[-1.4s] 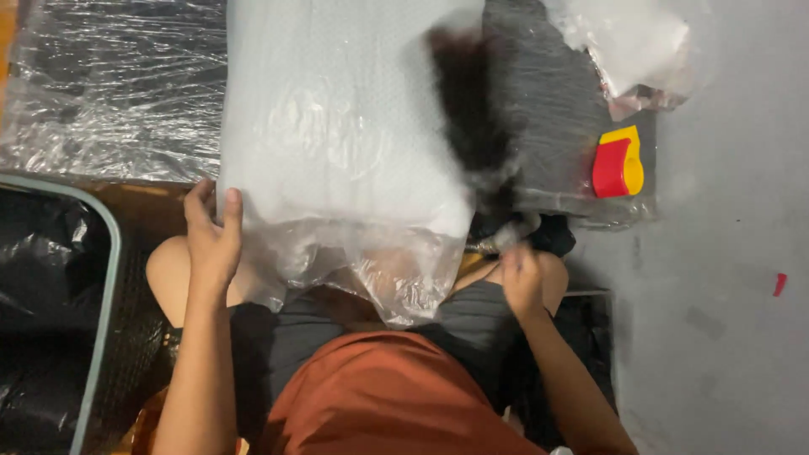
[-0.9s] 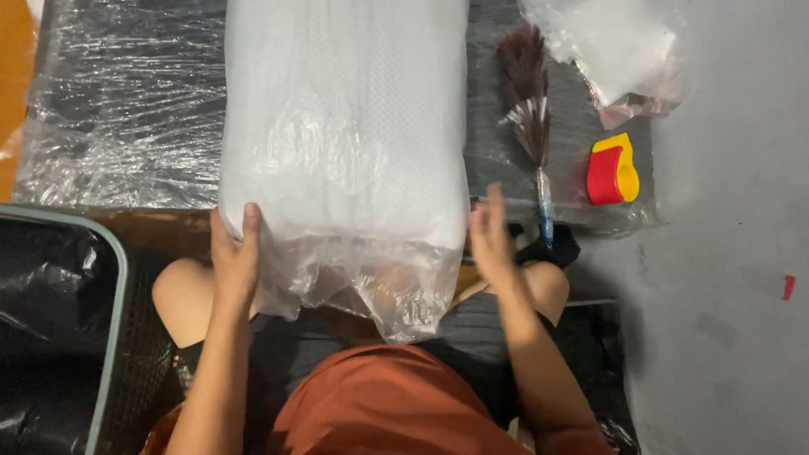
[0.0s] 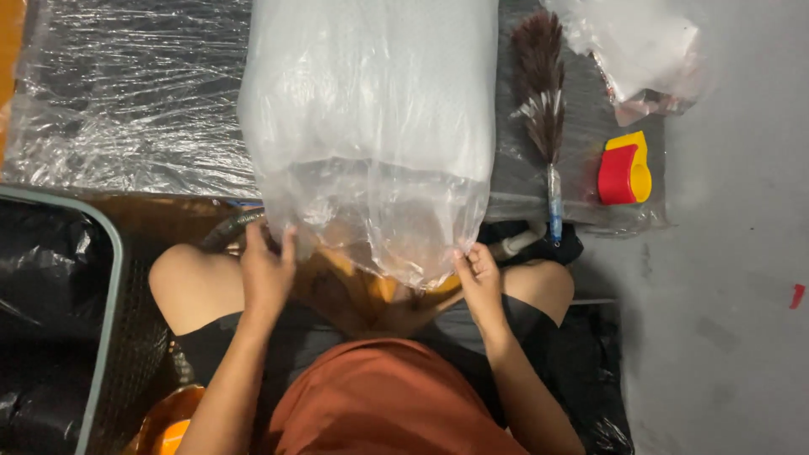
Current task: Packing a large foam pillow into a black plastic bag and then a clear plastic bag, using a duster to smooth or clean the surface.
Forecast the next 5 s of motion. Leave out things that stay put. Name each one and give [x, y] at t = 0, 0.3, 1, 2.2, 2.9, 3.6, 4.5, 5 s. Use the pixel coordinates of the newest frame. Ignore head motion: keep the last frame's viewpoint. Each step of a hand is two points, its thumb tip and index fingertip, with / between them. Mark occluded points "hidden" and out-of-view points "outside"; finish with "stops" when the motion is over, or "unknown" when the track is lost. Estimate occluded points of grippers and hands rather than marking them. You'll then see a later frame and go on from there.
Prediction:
white foam pillow in clear plastic bag: [369, 107] [369, 110] [361, 112] [361, 114] [366, 113] [363, 115] [364, 99] [369, 88]
brown feather duster: [546, 120] [546, 120] [546, 120] [546, 120] [540, 105] [454, 104] [488, 91] [472, 101]
left hand: [293, 232]/[268, 219] [222, 234]/[211, 227] [400, 269]/[401, 251] [393, 261]/[392, 266] [396, 257]/[396, 265] [397, 261]/[398, 270] [391, 263]/[393, 273] [463, 182]/[403, 104]
right hand: [456, 253]/[458, 243] [469, 252]/[478, 237] [453, 266]/[450, 264] [546, 214]/[554, 213] [544, 190]/[544, 192] [498, 198]/[507, 200] [488, 210]/[513, 195] [466, 224]/[479, 203]

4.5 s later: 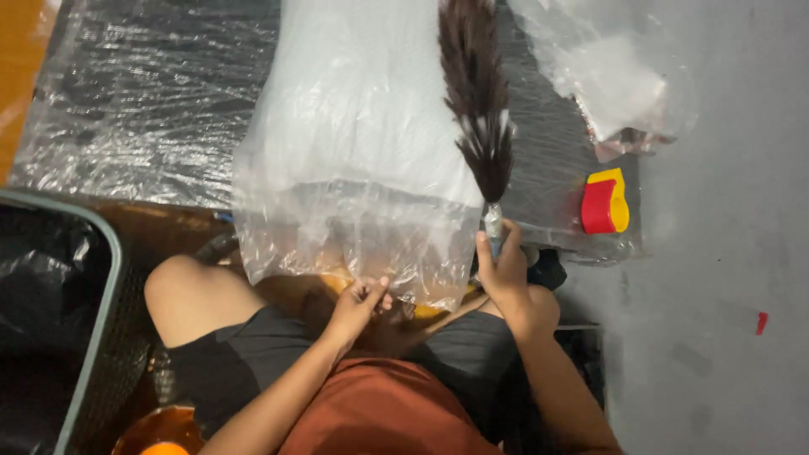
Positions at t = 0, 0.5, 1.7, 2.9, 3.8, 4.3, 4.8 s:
white foam pillow in clear plastic bag: [367, 126] [376, 117] [355, 92] [372, 92] [368, 92] [376, 93] [377, 90]
brown feather duster: [483, 126] [468, 134] [528, 45] [315, 21] [367, 233] [379, 247] [540, 157]
left hand: [385, 281]/[386, 292] [461, 206]/[411, 133] [392, 207]/[361, 148] [414, 226]/[391, 180] [382, 286]/[379, 254] [219, 187]/[190, 174] [294, 171]/[261, 146]
right hand: [480, 235]/[502, 222] [458, 247]/[471, 228] [524, 125]/[519, 127] [380, 19]/[397, 22] [459, 258]/[479, 250] [466, 284]/[473, 280] [531, 226]/[561, 216]

